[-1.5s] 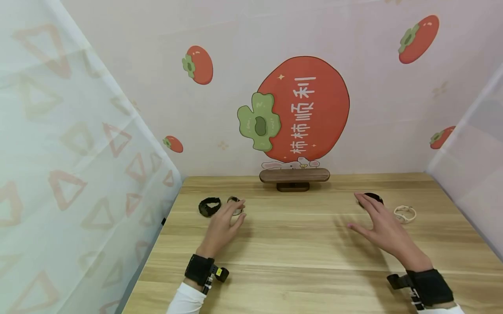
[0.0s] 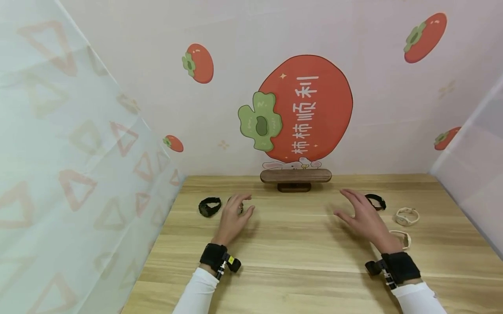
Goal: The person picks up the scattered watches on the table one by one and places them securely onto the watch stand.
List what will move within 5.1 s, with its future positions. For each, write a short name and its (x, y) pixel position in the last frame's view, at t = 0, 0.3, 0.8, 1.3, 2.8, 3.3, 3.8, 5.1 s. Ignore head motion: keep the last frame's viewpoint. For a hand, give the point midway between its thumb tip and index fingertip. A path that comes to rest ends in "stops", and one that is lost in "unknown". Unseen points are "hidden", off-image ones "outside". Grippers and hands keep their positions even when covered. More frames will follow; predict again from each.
left hand: (249, 202) (251, 200) (251, 198) (253, 195) (257, 181) (260, 177) (261, 178) (263, 184)
right hand: (335, 202) (334, 201) (332, 198) (331, 192) (328, 180) (326, 178) (327, 177) (325, 184)

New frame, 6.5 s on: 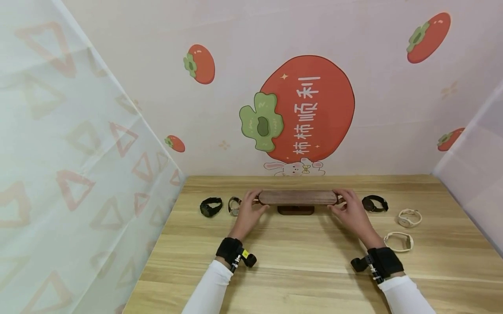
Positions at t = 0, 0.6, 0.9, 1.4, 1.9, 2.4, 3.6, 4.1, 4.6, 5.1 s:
black watch with glossy round dial: (374, 204) (374, 204) (374, 204) (374, 204) (374, 204) (374, 204) (370, 205) (368, 206) (365, 203) (359, 203)
right hand: (328, 199) (329, 204) (329, 205) (330, 206) (349, 202) (365, 202) (365, 206) (363, 206) (360, 204) (355, 203)

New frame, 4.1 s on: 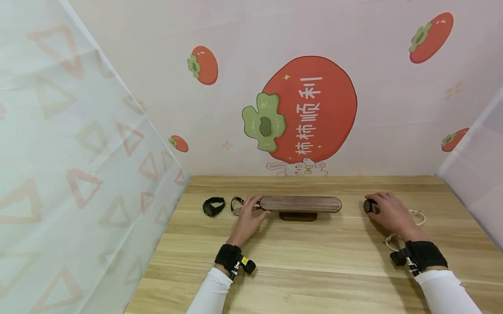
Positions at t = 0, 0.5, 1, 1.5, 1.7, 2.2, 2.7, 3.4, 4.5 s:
black watch with glossy round dial: (371, 206) (367, 204) (361, 203) (358, 204) (357, 204) (354, 204) (349, 204) (341, 205) (336, 204)
right hand: (366, 206) (362, 204) (357, 203) (354, 204) (353, 203) (350, 203) (346, 203) (339, 204) (333, 205)

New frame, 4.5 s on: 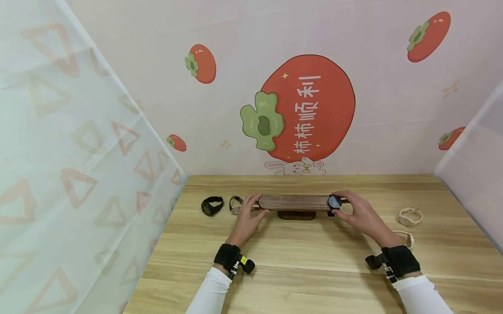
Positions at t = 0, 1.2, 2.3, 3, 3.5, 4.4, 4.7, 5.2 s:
black watch with glossy round dial: (334, 203) (325, 203) (322, 203) (318, 203) (316, 203) (314, 202) stops
right hand: (331, 204) (321, 203) (318, 203) (315, 204) (312, 203) (310, 204) stops

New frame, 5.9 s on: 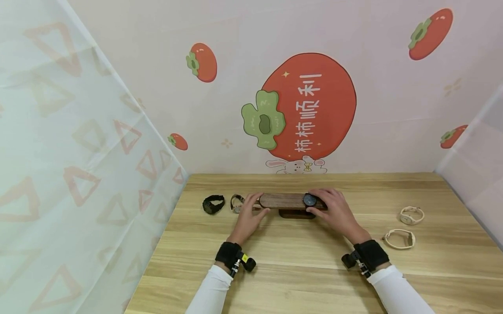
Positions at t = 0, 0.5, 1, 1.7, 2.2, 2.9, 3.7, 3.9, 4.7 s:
right hand: (305, 202) (304, 202) (303, 202) (303, 203) (312, 200) (348, 199) (392, 212) (397, 215) (402, 218)

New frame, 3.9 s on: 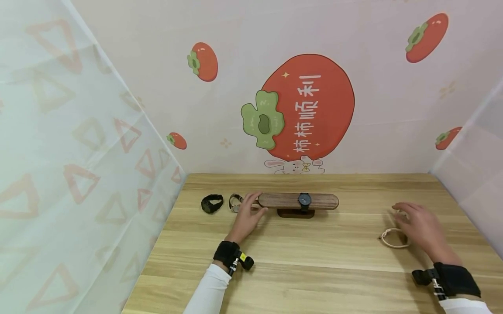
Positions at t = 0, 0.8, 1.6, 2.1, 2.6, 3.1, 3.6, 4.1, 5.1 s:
cream watch with round dial: (402, 216) (399, 217) (395, 216) (396, 217) (394, 216) (388, 213) (385, 209) (380, 208) (366, 204)
right hand: (393, 214) (398, 217) (394, 215) (393, 218) (390, 217) (384, 214) (380, 209) (374, 208) (361, 205)

